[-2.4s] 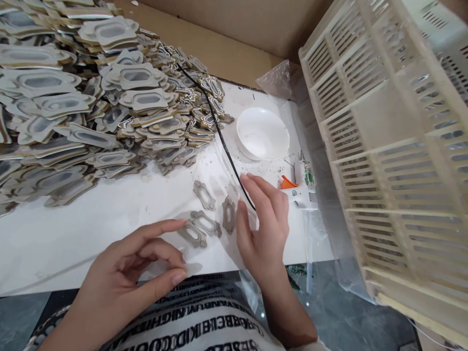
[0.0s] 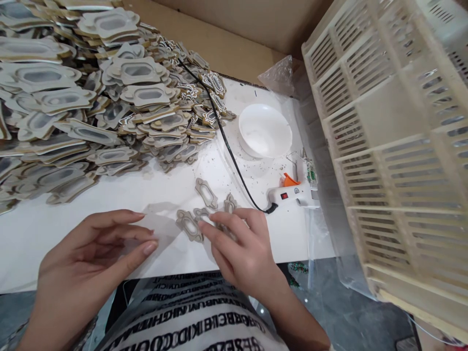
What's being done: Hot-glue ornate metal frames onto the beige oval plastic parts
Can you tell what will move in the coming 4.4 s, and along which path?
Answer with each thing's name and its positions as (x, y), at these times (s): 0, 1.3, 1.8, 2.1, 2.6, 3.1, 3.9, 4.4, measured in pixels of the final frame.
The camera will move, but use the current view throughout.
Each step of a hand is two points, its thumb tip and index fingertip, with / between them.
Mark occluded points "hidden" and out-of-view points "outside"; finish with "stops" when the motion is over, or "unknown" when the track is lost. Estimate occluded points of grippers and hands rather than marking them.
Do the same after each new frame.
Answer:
white hot glue gun with orange trigger: (303, 191) (303, 191) (303, 191) (303, 191) (303, 191) (303, 191) (343, 208) (351, 186)
ornate metal label frame: (230, 206) (233, 210) (231, 208) (231, 207) (242, 208) stops
left hand: (151, 240)/(131, 218) (171, 245)/(171, 239) unknown
right hand: (213, 232)/(199, 228) (239, 213)/(232, 213) (236, 213)/(230, 213) (231, 219)/(229, 212) (274, 225)/(266, 218) (277, 273)/(263, 263) (325, 235)/(306, 201) (327, 195)/(324, 177)

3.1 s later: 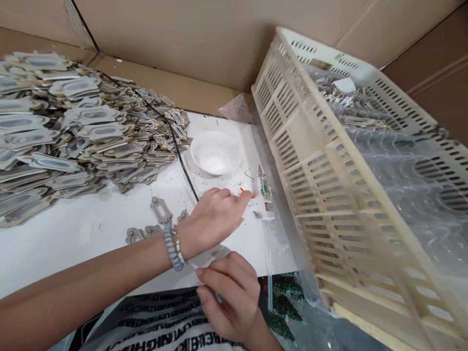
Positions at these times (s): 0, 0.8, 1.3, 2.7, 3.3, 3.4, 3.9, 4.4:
white hot glue gun with orange trigger: (262, 201) (287, 220) (292, 200) (285, 218) (239, 227) (237, 227) (232, 226) (231, 227)
ornate metal label frame: (183, 218) (183, 218) (183, 218) (177, 206) (113, 152) (113, 152) (109, 153) (117, 158)
left hand: (235, 211)/(247, 198) (240, 245)/(235, 241) (146, 245)/(174, 242) (173, 208)/(186, 206) (102, 176)/(105, 164) (100, 177)/(103, 166) (99, 188)/(102, 166) (102, 193)/(112, 174)
right hand: (205, 288)/(193, 277) (244, 245)/(238, 215) (245, 208)/(244, 193) (234, 208)/(235, 199) (198, 213)/(196, 218) (198, 213)/(195, 220) (192, 213)/(185, 216) (195, 212)/(183, 214)

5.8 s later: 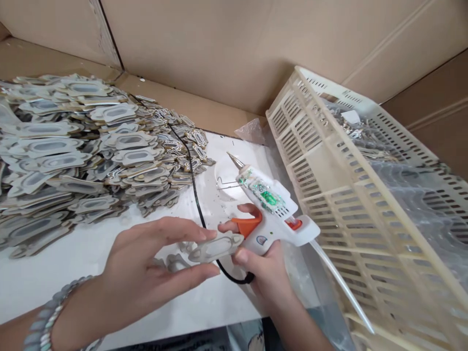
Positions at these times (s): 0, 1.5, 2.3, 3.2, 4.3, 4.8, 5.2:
white hot glue gun with orange trigger: (273, 214) (271, 232) (237, 258) (238, 261) (267, 232) stops
ornate metal label frame: (216, 248) (171, 198) (168, 198) (168, 198) (154, 198) (111, 132) (121, 128)
left hand: (211, 266)/(204, 237) (165, 203)/(169, 197) (160, 211)/(164, 210) (158, 216)/(162, 211) (152, 202)/(152, 200) (124, 129)/(110, 117) (119, 119)/(114, 109)
right hand: (232, 253)/(235, 210) (234, 236)/(228, 237) (222, 245)/(218, 259) (226, 244)/(220, 258) (234, 233)/(245, 253) (236, 231)/(236, 230) (235, 230)/(235, 231)

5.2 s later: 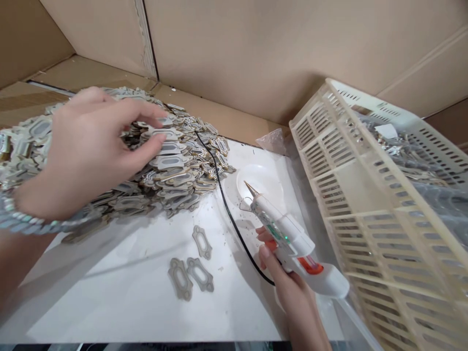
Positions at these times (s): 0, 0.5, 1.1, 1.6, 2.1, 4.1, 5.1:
white hot glue gun with orange trigger: (290, 245) (289, 242) (268, 265) (256, 268) (257, 267) (279, 230) (255, 264)
ornate metal label frame: (201, 243) (203, 247) (193, 200) (191, 203) (192, 203) (231, 268) (193, 204)
left hand: (164, 127)/(158, 117) (195, 239)/(215, 242) (190, 209)/(191, 209) (190, 214)/(189, 213) (191, 213)/(192, 211) (210, 254)/(235, 251) (186, 206)/(191, 208)
right hand: (257, 241)/(256, 241) (257, 240)/(255, 239) (241, 257)/(241, 262) (239, 259)/(239, 272) (241, 258)/(240, 268) (254, 251)/(247, 246) (227, 267)/(235, 269)

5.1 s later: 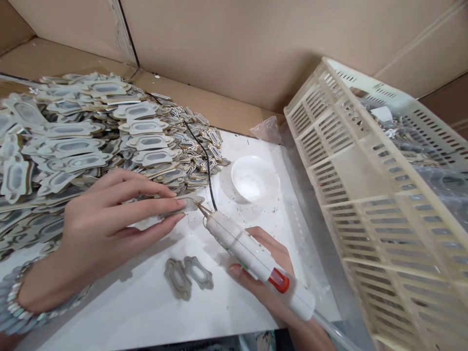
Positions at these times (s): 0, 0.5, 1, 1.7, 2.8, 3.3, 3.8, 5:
white hot glue gun with orange trigger: (254, 260) (252, 260) (247, 260) (249, 256) (273, 242) (274, 241) (274, 239) (250, 277)
ornate metal label frame: (183, 204) (181, 204) (181, 207) (180, 203) hidden (125, 153) stops
ornate metal label frame: (178, 279) (178, 279) (178, 279) (178, 279) (178, 279) (178, 279) (178, 279) (180, 204)
left hand: (175, 206)/(181, 208) (178, 210)/(182, 212) (179, 216)/(178, 215) (177, 213)/(176, 210) unknown
right hand: (225, 266)/(233, 267) (226, 262)/(233, 266) (233, 256)/(232, 262) (234, 252)/(234, 264) (246, 241)/(248, 252) (247, 241)/(246, 248) (248, 240)/(247, 246) (239, 262)/(232, 265)

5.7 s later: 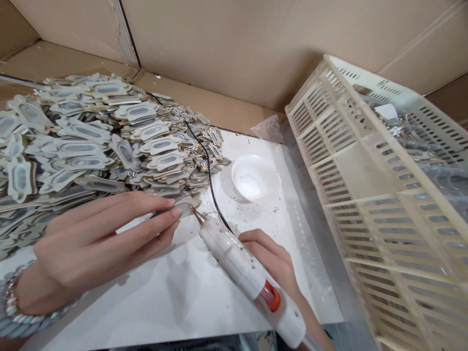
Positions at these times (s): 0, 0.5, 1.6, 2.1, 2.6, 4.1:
white hot glue gun with orange trigger: (247, 273) (248, 272) (271, 230) (265, 232) (265, 234) (246, 260)
ornate metal label frame: (179, 206) (177, 205) (231, 269) (251, 286) (209, 314) (186, 203)
left hand: (166, 231)/(170, 224) (166, 225)/(170, 222) (197, 258)/(220, 252) (216, 311)/(247, 312) (190, 279)/(226, 281) (181, 219)/(182, 212)
right hand: (241, 255)/(231, 264) (242, 255)/(231, 265) (243, 263)/(229, 250) (255, 275)/(234, 263) (238, 252)/(235, 251) (229, 257)/(231, 264)

